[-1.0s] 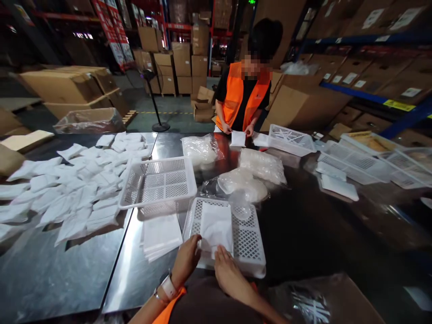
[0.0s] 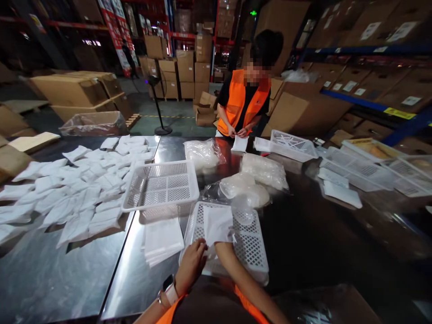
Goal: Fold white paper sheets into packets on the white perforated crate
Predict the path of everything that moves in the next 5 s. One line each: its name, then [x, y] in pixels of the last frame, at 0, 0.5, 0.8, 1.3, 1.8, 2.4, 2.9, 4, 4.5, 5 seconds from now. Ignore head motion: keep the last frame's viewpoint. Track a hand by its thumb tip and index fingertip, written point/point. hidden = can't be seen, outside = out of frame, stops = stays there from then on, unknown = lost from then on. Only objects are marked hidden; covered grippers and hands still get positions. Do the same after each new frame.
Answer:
white paper sheet: [218, 226] [218, 234] [221, 244] [223, 245] [225, 248] [223, 251] [220, 237] [217, 241] [212, 248] [105, 221]
left hand: [202, 256]/[209, 249] [204, 256]/[208, 252] [197, 261]/[208, 251] [215, 263]/[231, 246] [213, 268]/[232, 247] [208, 264]/[218, 259] [206, 240]/[208, 247] [214, 244]/[219, 229] [204, 239]/[215, 238] unknown

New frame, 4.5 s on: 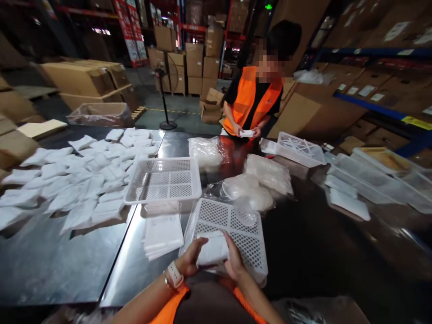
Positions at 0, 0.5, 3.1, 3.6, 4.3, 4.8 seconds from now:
white paper sheet: [212, 248] [109, 213] stops
white paper sheet: hidden hidden [208, 246] [206, 226] [214, 228] [215, 230]
right hand: [226, 237]/[217, 229] [245, 212]/[241, 200] [238, 286]/[241, 268] unknown

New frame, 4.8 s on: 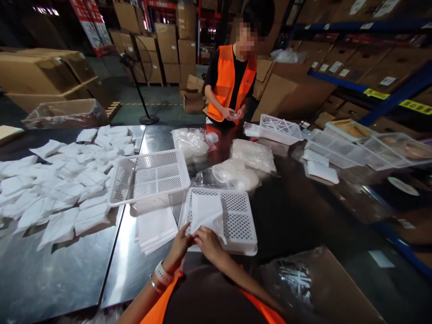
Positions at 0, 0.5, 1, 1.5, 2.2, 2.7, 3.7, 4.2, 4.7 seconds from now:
white paper sheet: [207, 215] [208, 217] [207, 217] [208, 222] [209, 225] [209, 212] [207, 216] [210, 209] [133, 187]
left hand: [196, 233]/[191, 223] [200, 232]/[192, 221] [198, 234]/[188, 219] [182, 235]/[191, 222] [198, 230]/[211, 229] [196, 219]/[200, 218] [200, 216]/[208, 209] [201, 211]/[200, 196] [137, 197]/[146, 194]
right hand: [196, 239]/[192, 240] [196, 238]/[195, 242] [229, 234]/[226, 241] unknown

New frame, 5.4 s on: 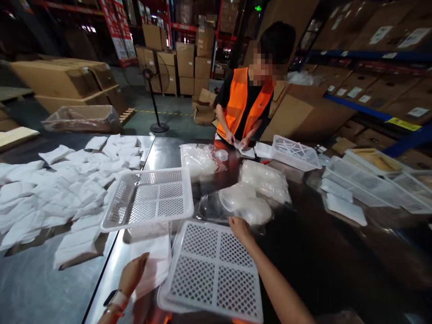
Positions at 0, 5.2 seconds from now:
left hand: [144, 259]/[149, 255] [228, 257]/[226, 261]

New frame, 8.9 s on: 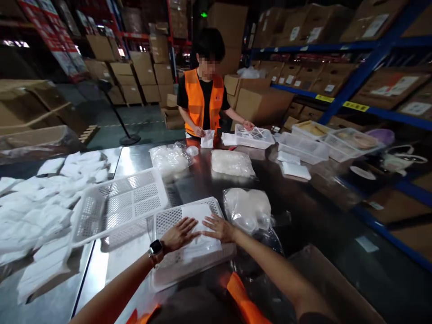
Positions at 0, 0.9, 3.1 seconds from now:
white paper sheet: [200, 230] [199, 220] [51, 267]
left hand: [188, 238]/[201, 234] [179, 219]/[182, 226] unknown
right hand: [212, 237]/[201, 235] [213, 213]/[213, 223] [245, 214]/[240, 207]

